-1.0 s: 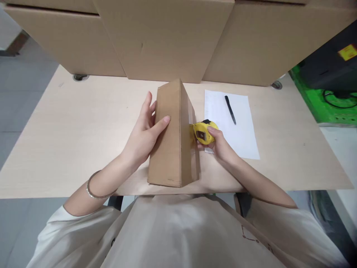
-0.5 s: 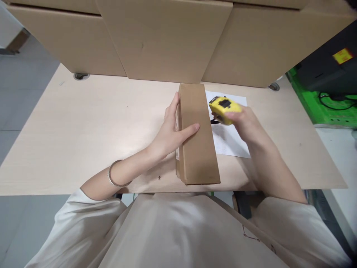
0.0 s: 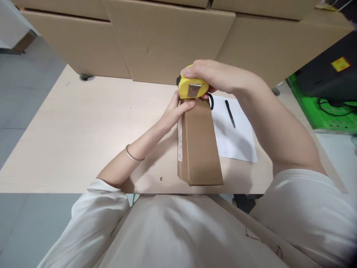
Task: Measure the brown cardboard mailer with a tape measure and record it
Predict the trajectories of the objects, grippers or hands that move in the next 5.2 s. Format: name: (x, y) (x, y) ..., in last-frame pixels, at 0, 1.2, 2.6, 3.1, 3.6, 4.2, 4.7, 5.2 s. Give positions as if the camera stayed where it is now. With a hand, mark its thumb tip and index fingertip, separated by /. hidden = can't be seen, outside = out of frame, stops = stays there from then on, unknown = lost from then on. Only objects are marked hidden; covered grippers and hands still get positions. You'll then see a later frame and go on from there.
brown cardboard mailer: (199, 141) (199, 141) (174, 136) (184, 144) stops
yellow tape measure: (192, 84) (222, 82) (242, 70) (207, 109) (169, 103) (184, 105) (225, 105) (219, 110)
left hand: (196, 101)/(196, 90) (190, 85)/(196, 89) (171, 102)/(174, 91) (171, 125)/(167, 113) (174, 117)/(170, 106) (168, 103)/(172, 105) (170, 106)/(170, 107) (171, 107)/(171, 107)
right hand: (179, 73)/(190, 87) (213, 75)/(212, 85) (210, 64)/(207, 69) (203, 98)/(202, 110) (158, 98)/(169, 101) (176, 99)/(182, 106) (219, 98)/(217, 106) (212, 103)/(211, 110)

